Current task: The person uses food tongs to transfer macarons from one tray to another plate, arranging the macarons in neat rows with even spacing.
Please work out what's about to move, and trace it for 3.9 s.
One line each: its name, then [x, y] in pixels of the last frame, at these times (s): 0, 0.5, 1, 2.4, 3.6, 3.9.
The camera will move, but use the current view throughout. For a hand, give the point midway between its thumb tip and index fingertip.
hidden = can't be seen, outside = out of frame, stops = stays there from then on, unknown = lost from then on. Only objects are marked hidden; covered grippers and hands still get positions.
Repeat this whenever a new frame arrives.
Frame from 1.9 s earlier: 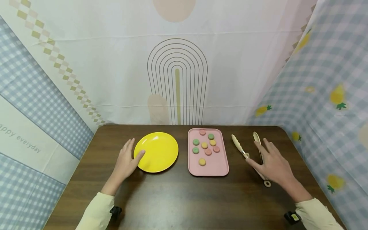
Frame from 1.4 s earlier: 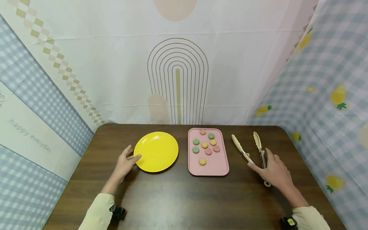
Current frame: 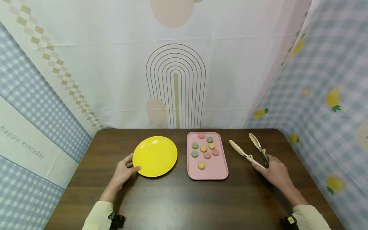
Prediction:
cream-tipped food tongs: [256, 155] [254, 154] [240, 162] [227, 171] [179, 148] [168, 148]
yellow macaron: [201, 165] [201, 165] [201, 165] [201, 164] [156, 145] [149, 146]
right hand: [261, 159] [259, 160] [247, 167] [234, 174] [187, 152] [177, 151]

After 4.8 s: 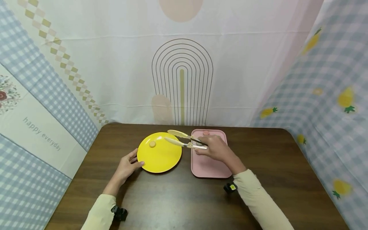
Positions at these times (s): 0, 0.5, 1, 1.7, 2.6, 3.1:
cream-tipped food tongs: [190, 141] [230, 146] [246, 158] [244, 158] [219, 145] [189, 142]
pink macaron: hidden [220, 151] [220, 151] [220, 151] [196, 135] [166, 137]
right hand: [199, 149] [237, 153] [254, 162] [251, 162] [227, 150] [196, 148]

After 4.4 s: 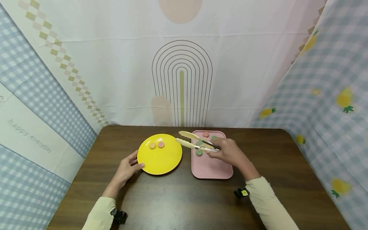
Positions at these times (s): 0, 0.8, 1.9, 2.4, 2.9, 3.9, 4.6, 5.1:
cream-tipped food tongs: [202, 144] [238, 163] [233, 159] [206, 147] [190, 145] [201, 144] [224, 157] [224, 162]
pink macaron: hidden [212, 153] [208, 149] [183, 139] [170, 142] stops
right hand: [210, 150] [245, 167] [239, 164] [214, 151] [198, 151] [209, 150] [231, 163] [230, 165]

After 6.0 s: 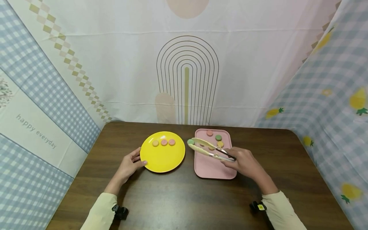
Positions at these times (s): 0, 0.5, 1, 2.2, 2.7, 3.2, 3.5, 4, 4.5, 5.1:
cream-tipped food tongs: [217, 153] [194, 147] [178, 152] [231, 143] [245, 149] [245, 151] [245, 151] [228, 146] [197, 149] [186, 150]
green macaron: [190, 142] [170, 140] [156, 148] stops
yellow macaron: [220, 144] [220, 144] [220, 144] [220, 144] [220, 144] [221, 144] [221, 143] [202, 137] [172, 145] [164, 148]
right hand: [223, 157] [201, 152] [185, 154] [237, 147] [252, 153] [251, 155] [252, 155] [233, 150] [204, 153] [193, 154]

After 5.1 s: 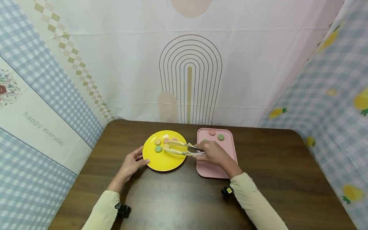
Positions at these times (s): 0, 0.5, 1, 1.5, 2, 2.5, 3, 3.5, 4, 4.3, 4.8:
cream-tipped food tongs: [189, 149] [192, 149] [222, 144] [240, 148] [240, 154] [240, 153] [229, 148] [210, 148] [199, 149] [198, 149] [200, 148]
yellow macaron: [214, 146] [214, 146] [214, 146] [214, 146] [214, 146] [214, 145] [203, 140] [184, 141] [176, 146] stops
right hand: [196, 153] [199, 154] [228, 148] [246, 152] [246, 157] [245, 157] [235, 152] [216, 151] [207, 153] [205, 153] [209, 152]

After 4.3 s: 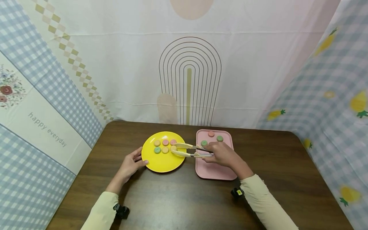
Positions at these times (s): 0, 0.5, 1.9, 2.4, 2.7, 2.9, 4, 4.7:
cream-tipped food tongs: [197, 151] [199, 149] [228, 150] [227, 148] [216, 144] [206, 144] [179, 158] [216, 147]
green macaron: [204, 143] [204, 143] [205, 142] [203, 140] [191, 137] [180, 137] [156, 158] [156, 158]
right hand: [204, 155] [208, 153] [234, 153] [232, 152] [222, 149] [212, 149] [187, 161] [222, 150]

